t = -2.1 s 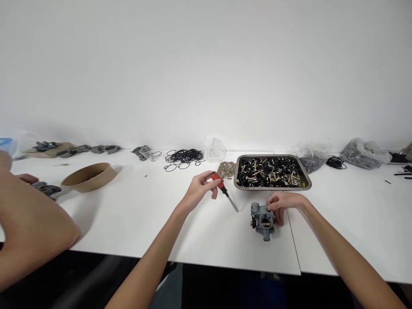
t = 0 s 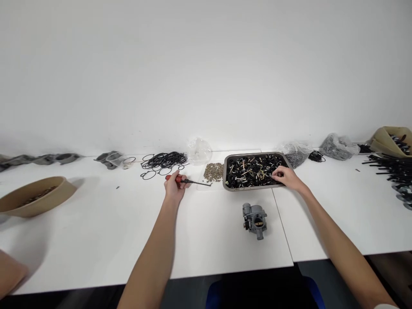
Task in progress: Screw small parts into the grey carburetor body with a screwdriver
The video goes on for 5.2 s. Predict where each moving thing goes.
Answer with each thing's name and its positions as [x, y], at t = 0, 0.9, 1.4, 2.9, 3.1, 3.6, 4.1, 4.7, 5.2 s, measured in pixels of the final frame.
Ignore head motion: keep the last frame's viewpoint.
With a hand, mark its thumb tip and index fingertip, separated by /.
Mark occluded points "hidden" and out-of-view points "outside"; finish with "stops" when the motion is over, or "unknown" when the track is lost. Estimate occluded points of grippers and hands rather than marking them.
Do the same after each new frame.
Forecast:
red-handled screwdriver: [186, 180] [187, 178] [187, 179] [186, 179] [186, 179] [186, 178] [191, 176] [216, 185] [217, 186]
round brass plate: hidden hidden [273, 171] hidden hidden [257, 220] stops
left hand: [181, 168]/[179, 175] [181, 169]/[179, 174] [182, 170]/[181, 174] [181, 169]/[181, 174] [181, 168]/[181, 174] [180, 169]/[180, 174] [187, 163]/[183, 173] [213, 165]/[210, 179] [212, 164]/[211, 180]
right hand: [270, 175]/[272, 177] [275, 170]/[273, 171] [272, 172]/[272, 172] [254, 220]/[253, 215] [255, 220]/[252, 216] [251, 214]/[246, 206] [248, 194]/[250, 192] [243, 207]/[240, 199] [244, 205]/[245, 203]

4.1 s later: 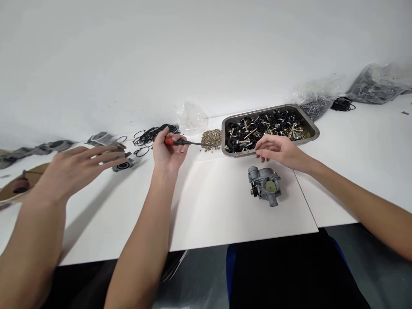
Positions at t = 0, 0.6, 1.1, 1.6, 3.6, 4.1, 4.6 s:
red-handled screwdriver: [180, 142] [212, 148] [212, 149] [212, 148] [239, 124] [252, 123] [256, 130]
left hand: [171, 125]/[167, 137] [202, 122]/[201, 141] [200, 119]/[202, 140] [200, 118]/[202, 140] [166, 78]/[216, 95] [258, 108]/[257, 130] [300, 109]/[262, 142]
right hand: [255, 154]/[256, 152] [249, 170]/[244, 162] [250, 168]/[251, 167] [250, 167]/[251, 166] [262, 203]/[248, 195] stops

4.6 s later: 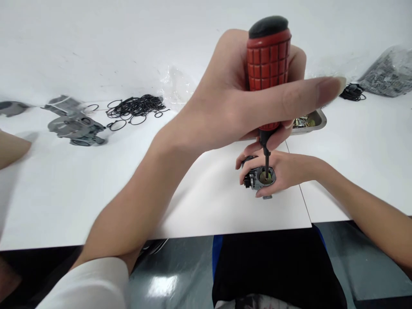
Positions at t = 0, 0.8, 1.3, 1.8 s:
red-handled screwdriver: [268, 99] [286, 110] hidden hidden
right hand: [256, 195]/[243, 186] [257, 196]/[243, 187] [300, 118]/[282, 112] unknown

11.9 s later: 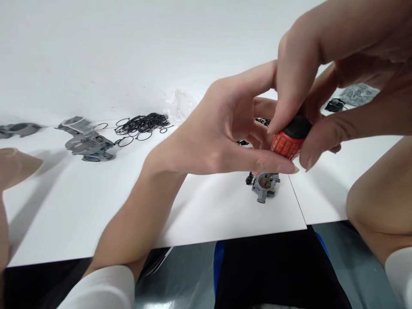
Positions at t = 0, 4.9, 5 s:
left hand: [293, 175]/[306, 156] [289, 185]/[276, 163] [287, 185]/[283, 163]

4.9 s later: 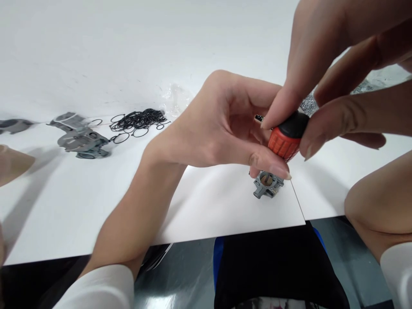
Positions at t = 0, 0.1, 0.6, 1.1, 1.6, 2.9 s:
red-handled screwdriver: [283, 145] [283, 145] [283, 148] [273, 135] [256, 132] [252, 134]
grey carburetor body: [267, 182] [267, 182] [267, 182] [267, 182] [270, 186] outside
left hand: [289, 178]/[277, 156] [288, 178]/[284, 155] [285, 177]/[283, 160] [282, 162]/[287, 143] [270, 159]/[274, 122] unknown

